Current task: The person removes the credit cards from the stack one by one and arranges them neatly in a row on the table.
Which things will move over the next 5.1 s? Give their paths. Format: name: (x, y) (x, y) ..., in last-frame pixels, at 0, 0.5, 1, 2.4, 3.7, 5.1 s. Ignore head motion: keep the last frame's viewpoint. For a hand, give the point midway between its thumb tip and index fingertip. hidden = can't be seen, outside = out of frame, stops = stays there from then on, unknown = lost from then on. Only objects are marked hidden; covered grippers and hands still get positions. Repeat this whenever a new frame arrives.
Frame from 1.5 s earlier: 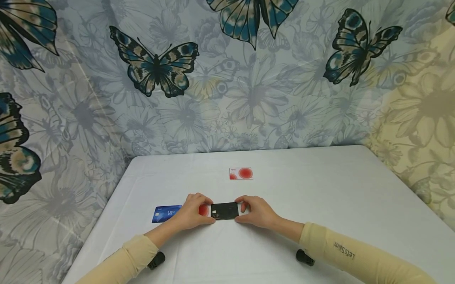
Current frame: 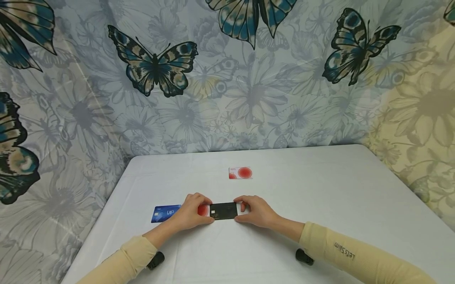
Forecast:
left hand: (219, 213) (223, 212) (231, 213) (245, 201) (237, 176) (238, 175)
right hand: (240, 212) (243, 211) (246, 212) (260, 199) (257, 175) (256, 174)

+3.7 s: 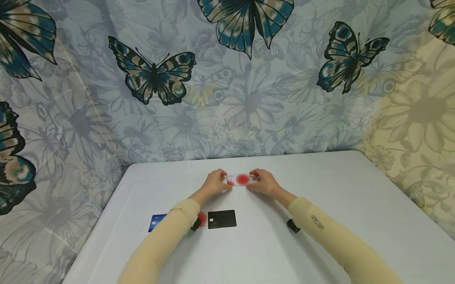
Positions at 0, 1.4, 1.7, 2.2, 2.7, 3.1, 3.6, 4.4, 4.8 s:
red and white credit card: (239, 180) (238, 180) (238, 179) (237, 179) (236, 179) (236, 184) (240, 193) (243, 209) (244, 214)
left hand: (235, 182) (236, 181) (236, 181) (235, 180) (233, 181) (233, 186) (236, 195) (238, 212) (239, 217)
right hand: (255, 181) (253, 180) (253, 179) (252, 179) (251, 180) (252, 185) (256, 193) (259, 209) (261, 214)

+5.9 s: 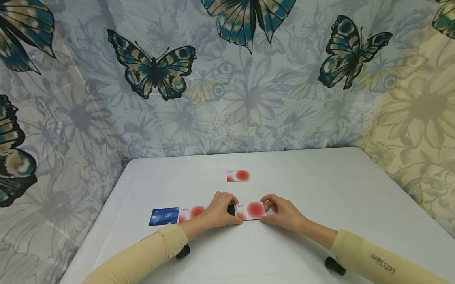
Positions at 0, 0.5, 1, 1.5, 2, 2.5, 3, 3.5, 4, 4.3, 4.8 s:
left hand: (247, 214) (246, 214) (245, 214) (245, 214) (244, 214) (246, 212) (242, 213) (240, 216) (235, 207) (235, 198) (234, 190)
right hand: (268, 211) (267, 211) (266, 212) (266, 212) (266, 212) (266, 211) (259, 214) (254, 217) (252, 205) (254, 198) (255, 188)

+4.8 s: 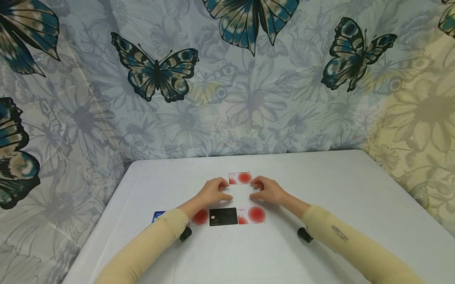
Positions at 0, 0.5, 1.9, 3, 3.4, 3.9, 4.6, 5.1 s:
red and white credit card: (240, 178) (240, 178) (241, 178) (238, 178) (237, 180) (236, 187) (238, 199) (238, 208)
left hand: (236, 193) (236, 183) (237, 179) (236, 179) (235, 181) (234, 189) (233, 201) (233, 209)
right hand: (257, 191) (258, 182) (257, 178) (253, 180) (253, 182) (253, 188) (254, 200) (255, 209)

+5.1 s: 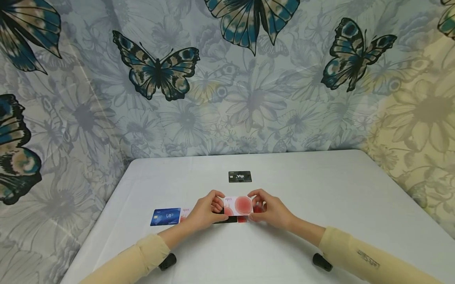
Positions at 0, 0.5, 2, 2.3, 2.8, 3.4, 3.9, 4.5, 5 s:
red and white credit card: (238, 206) (239, 211) (251, 214) (258, 213) (272, 209) (278, 209) stops
left hand: (232, 208) (232, 212) (244, 217) (252, 216) (267, 213) (273, 213) stops
right hand: (255, 207) (256, 212) (266, 216) (274, 215) (288, 211) (295, 210) stops

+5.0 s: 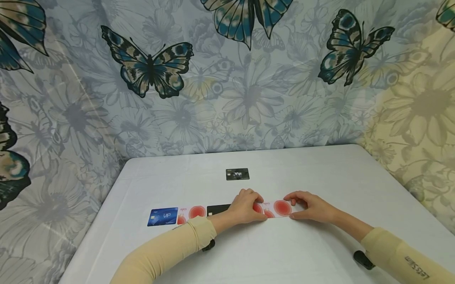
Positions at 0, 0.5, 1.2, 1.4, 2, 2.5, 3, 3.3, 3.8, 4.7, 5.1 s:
left hand: (271, 211) (270, 211) (252, 211) (250, 216) (243, 226) (240, 224) (237, 205) (237, 193) (235, 178) stops
right hand: (294, 209) (293, 207) (276, 208) (267, 215) (253, 224) (251, 223) (255, 201) (255, 189) (255, 176) stops

